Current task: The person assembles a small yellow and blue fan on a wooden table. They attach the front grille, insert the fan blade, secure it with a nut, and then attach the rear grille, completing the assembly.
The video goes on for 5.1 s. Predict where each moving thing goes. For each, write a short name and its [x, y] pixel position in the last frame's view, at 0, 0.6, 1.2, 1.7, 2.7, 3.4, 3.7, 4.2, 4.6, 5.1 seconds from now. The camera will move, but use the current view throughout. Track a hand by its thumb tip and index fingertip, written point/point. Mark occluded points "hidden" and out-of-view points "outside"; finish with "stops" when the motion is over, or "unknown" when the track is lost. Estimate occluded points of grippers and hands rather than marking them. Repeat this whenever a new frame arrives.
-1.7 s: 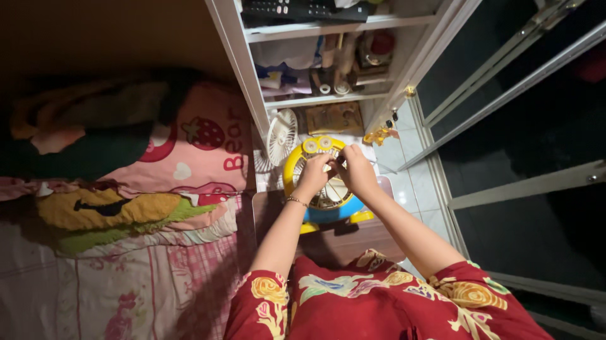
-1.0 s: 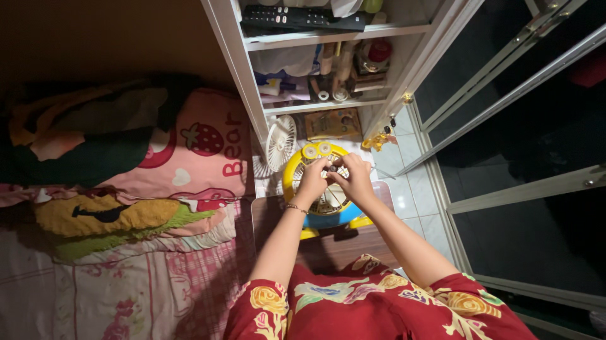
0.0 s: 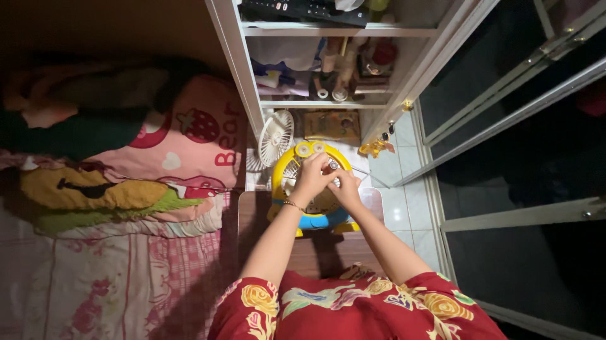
orange-handled screwdriver: [334, 170] [329, 171] [344, 172] [343, 172] [318, 172] [314, 170] [314, 166] stops
small white piece: [311, 173] [314, 178] [311, 181] [311, 181] hidden [295, 184] hidden hidden hidden hidden
left hand: [337, 172]/[323, 167] [315, 186]/[317, 173] [310, 185]/[313, 179] [309, 184]/[312, 178] [297, 195]/[300, 181] [299, 185]/[299, 171] [319, 169]/[312, 158] [313, 168]/[311, 160] [317, 172]/[316, 169] [311, 172]/[314, 168]
right hand: [328, 183]/[330, 177] [325, 181]/[324, 176] [334, 179]/[335, 177] [333, 179]/[334, 177] [312, 180]/[312, 176] [310, 182]/[311, 179] [313, 179]/[313, 166] [323, 168]/[313, 156] [315, 170]/[309, 160] [308, 170]/[316, 164]

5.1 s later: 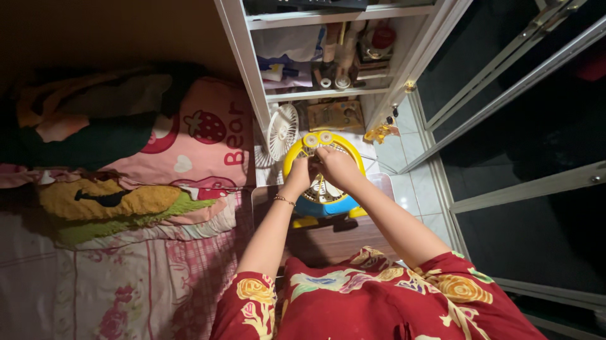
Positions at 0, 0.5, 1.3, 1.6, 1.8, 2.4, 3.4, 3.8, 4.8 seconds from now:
right hand: [313, 165]/[321, 159] [313, 163]/[321, 156] [313, 162]/[323, 155] [316, 161]/[314, 158] [316, 164]/[310, 161] [314, 162]/[312, 159] [307, 165]/[305, 157] [309, 164]/[305, 155] [310, 165]/[307, 149]

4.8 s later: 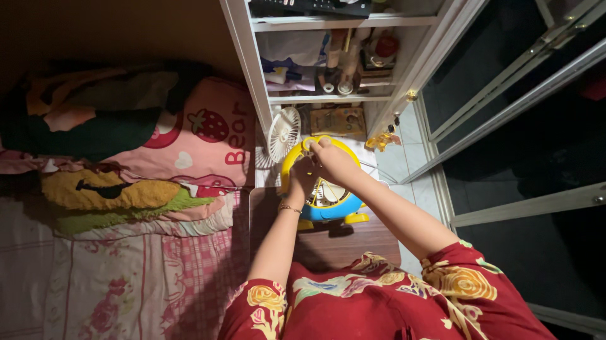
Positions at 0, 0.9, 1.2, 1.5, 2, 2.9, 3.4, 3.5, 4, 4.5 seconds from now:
orange-handled screwdriver: [313, 162] [312, 164] [313, 164] [312, 167] [311, 167] [308, 167] [307, 168] [307, 168] [307, 164] [297, 163]
left hand: [319, 168]/[316, 166] [318, 171]/[314, 166] [318, 170]/[314, 160] [319, 169]/[317, 162] [317, 170]/[317, 160] [320, 168]/[312, 168] [318, 170]/[312, 167] [319, 169]/[310, 168] [315, 167]/[309, 162] [305, 162]/[296, 161]
right hand: [315, 168]/[313, 151] [311, 166]/[307, 157] [311, 170]/[311, 157] [314, 167]/[308, 160] [311, 164]/[311, 156] [330, 179]/[329, 179] [334, 176]/[332, 174] [335, 176]/[333, 174] [329, 180]/[329, 175] [329, 180]/[330, 179]

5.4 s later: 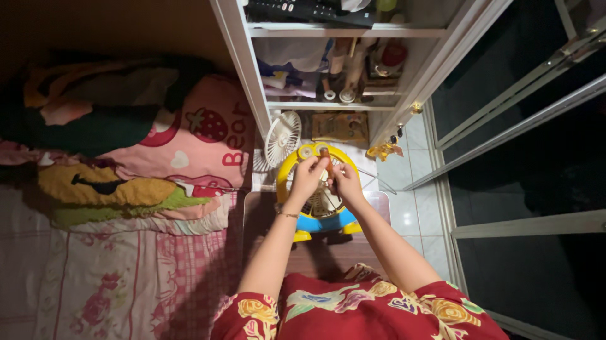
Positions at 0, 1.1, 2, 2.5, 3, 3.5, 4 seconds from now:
orange-handled screwdriver: [328, 164] [334, 176] [334, 177] [334, 177] [335, 176] [335, 175] hidden
left hand: [325, 162]/[324, 165] [317, 186]/[317, 186] [317, 183]/[319, 180] [319, 180]/[320, 177] [317, 183]/[316, 176] [327, 178]/[324, 171] [332, 174]/[331, 170]
right hand: [335, 168]/[334, 172] [344, 184]/[348, 185] [344, 193]/[344, 190] [342, 192]/[344, 190] [343, 190]/[345, 188] [334, 185]/[336, 175] [337, 178]/[333, 172]

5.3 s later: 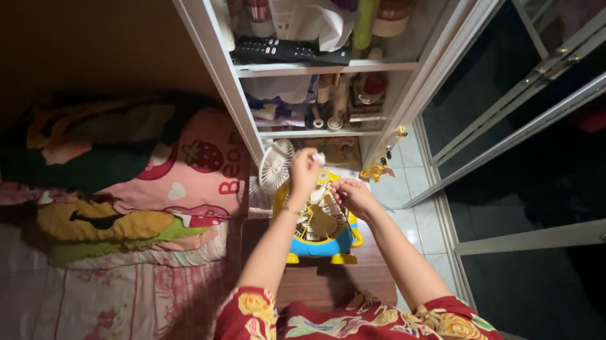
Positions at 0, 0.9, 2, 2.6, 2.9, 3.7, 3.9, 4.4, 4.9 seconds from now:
orange-handled screwdriver: hidden [337, 200] [337, 200] [337, 200] [337, 200] [337, 200] [337, 200] [345, 203] [363, 202]
small white piece: [318, 158] hidden [300, 142] [299, 149] [307, 143] hidden hidden hidden hidden
left hand: [316, 162]/[315, 154] [310, 119]/[307, 120] [301, 144]/[299, 145] [303, 152]/[301, 151] [308, 147]/[306, 143] [322, 118]/[325, 116] [321, 123]/[324, 121] [317, 203]/[308, 187] [321, 220]/[307, 209]
right hand: [338, 185]/[334, 186] [354, 191]/[351, 192] [325, 109]/[319, 110] [319, 110]/[319, 107] [331, 104]/[330, 95] [369, 184]/[368, 183] [359, 189]/[357, 188] [343, 218]/[350, 210] [352, 216]/[359, 218]

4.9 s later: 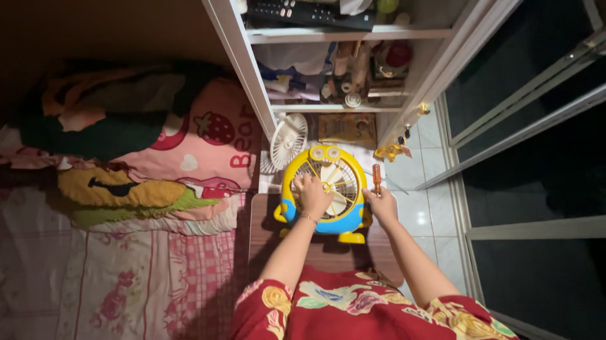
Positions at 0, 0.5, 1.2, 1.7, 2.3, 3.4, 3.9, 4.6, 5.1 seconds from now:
yellow and blue fan: [324, 191] [331, 188] [344, 171] [325, 185] [344, 177] [336, 163] [327, 173] [332, 174] [327, 178]
orange-handled screwdriver: [377, 179] [381, 176] [367, 195] [368, 195] [395, 159] [378, 149] [359, 156] [380, 152] [361, 140]
left hand: [332, 195]/[319, 183] [337, 190]/[327, 185] [329, 151]/[297, 146] [324, 161]/[296, 139] [331, 172]/[341, 131] [325, 151]/[320, 132] [314, 149]/[314, 137] [334, 192]/[315, 132] [323, 186]/[317, 133]
right hand: [364, 192]/[371, 195] [362, 190]/[369, 189] [356, 193]/[363, 184] [357, 202]/[356, 196] [379, 164]/[378, 151] [366, 162]/[369, 154] [357, 170]/[357, 159] [382, 159]/[370, 166] [352, 145]/[354, 139]

